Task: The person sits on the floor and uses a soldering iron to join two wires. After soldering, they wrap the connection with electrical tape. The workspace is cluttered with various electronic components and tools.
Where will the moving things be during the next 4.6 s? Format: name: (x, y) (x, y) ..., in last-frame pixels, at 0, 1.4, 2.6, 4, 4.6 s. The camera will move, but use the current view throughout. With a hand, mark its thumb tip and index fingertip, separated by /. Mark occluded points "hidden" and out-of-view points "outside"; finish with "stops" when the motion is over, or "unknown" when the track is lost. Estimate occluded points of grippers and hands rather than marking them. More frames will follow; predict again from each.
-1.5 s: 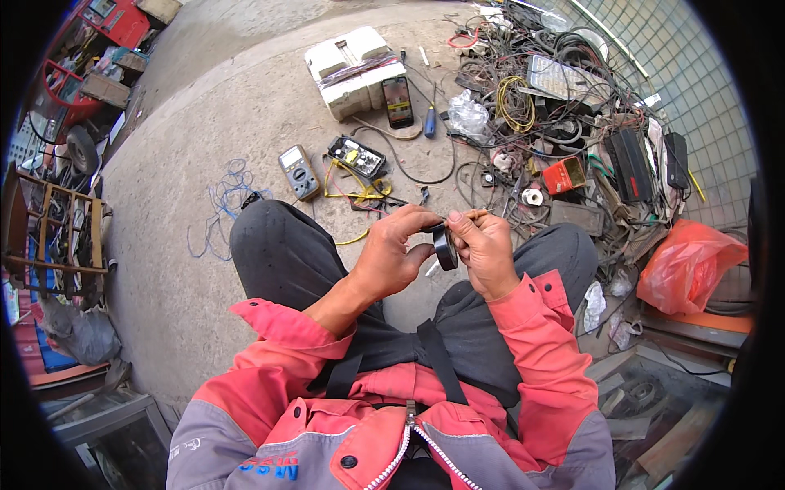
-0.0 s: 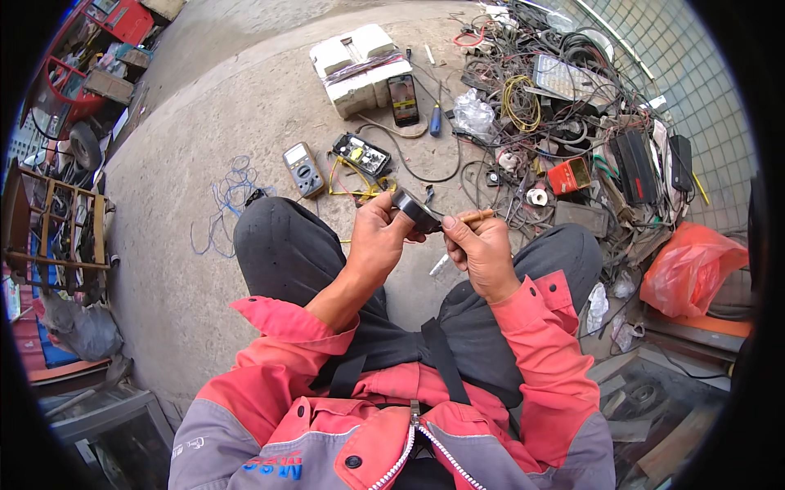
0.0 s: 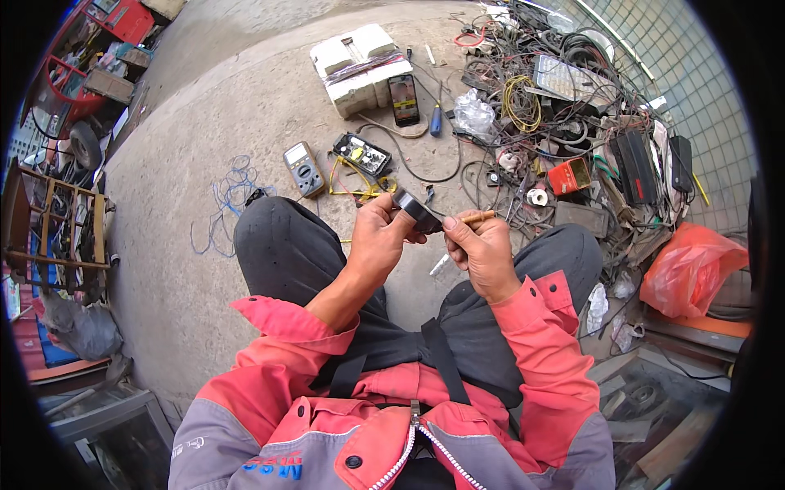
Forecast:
black electrical tape roll: (416, 211) (441, 246) (438, 253) (423, 212) (438, 217)
left hand: (418, 204)/(423, 210) (437, 230)/(439, 222) (432, 227)/(442, 222) (411, 198)/(423, 223) (435, 225)/(430, 193)
right hand: (449, 220)/(449, 233) (454, 216)/(454, 232) (456, 215)/(455, 225) (459, 215)/(452, 220) (468, 207)/(457, 218)

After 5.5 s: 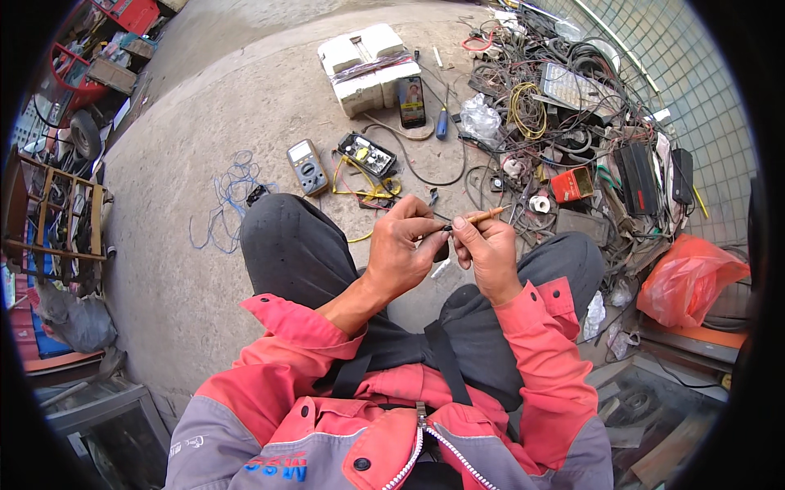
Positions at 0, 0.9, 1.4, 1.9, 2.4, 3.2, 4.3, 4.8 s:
black electrical tape roll: (440, 249) (453, 250) (454, 253) (427, 219) (445, 226) (445, 240) (443, 237) (426, 214)
left hand: (442, 235)/(443, 225) (440, 238)/(443, 221) (445, 245)/(448, 224) (432, 214)/(436, 216) (420, 215)/(424, 205) (448, 255)/(449, 224) (439, 227)/(442, 222) (425, 209)/(430, 227)

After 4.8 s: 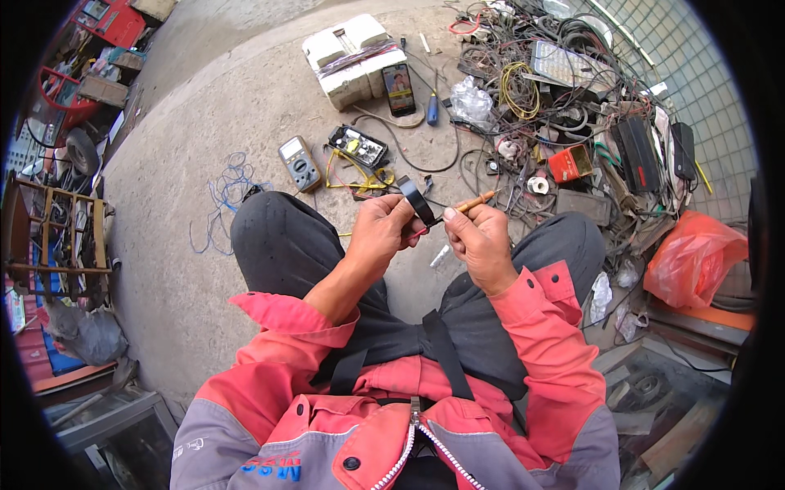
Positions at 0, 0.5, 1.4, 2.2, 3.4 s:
black electrical tape roll: (416, 202) (441, 229) (436, 237) (432, 229) (374, 168)
orange-handled probe with wire: (473, 203) (478, 201) (468, 201) (466, 197) (392, 135)
left hand: (414, 197)/(420, 216) (419, 206)/(417, 194) (426, 222)/(426, 217) (425, 213)/(423, 208) (362, 151)/(360, 152)
right hand: (449, 210)/(449, 224) (455, 204)/(456, 226) (444, 208)/(445, 229) (444, 199)/(445, 222) (424, 112)/(439, 115)

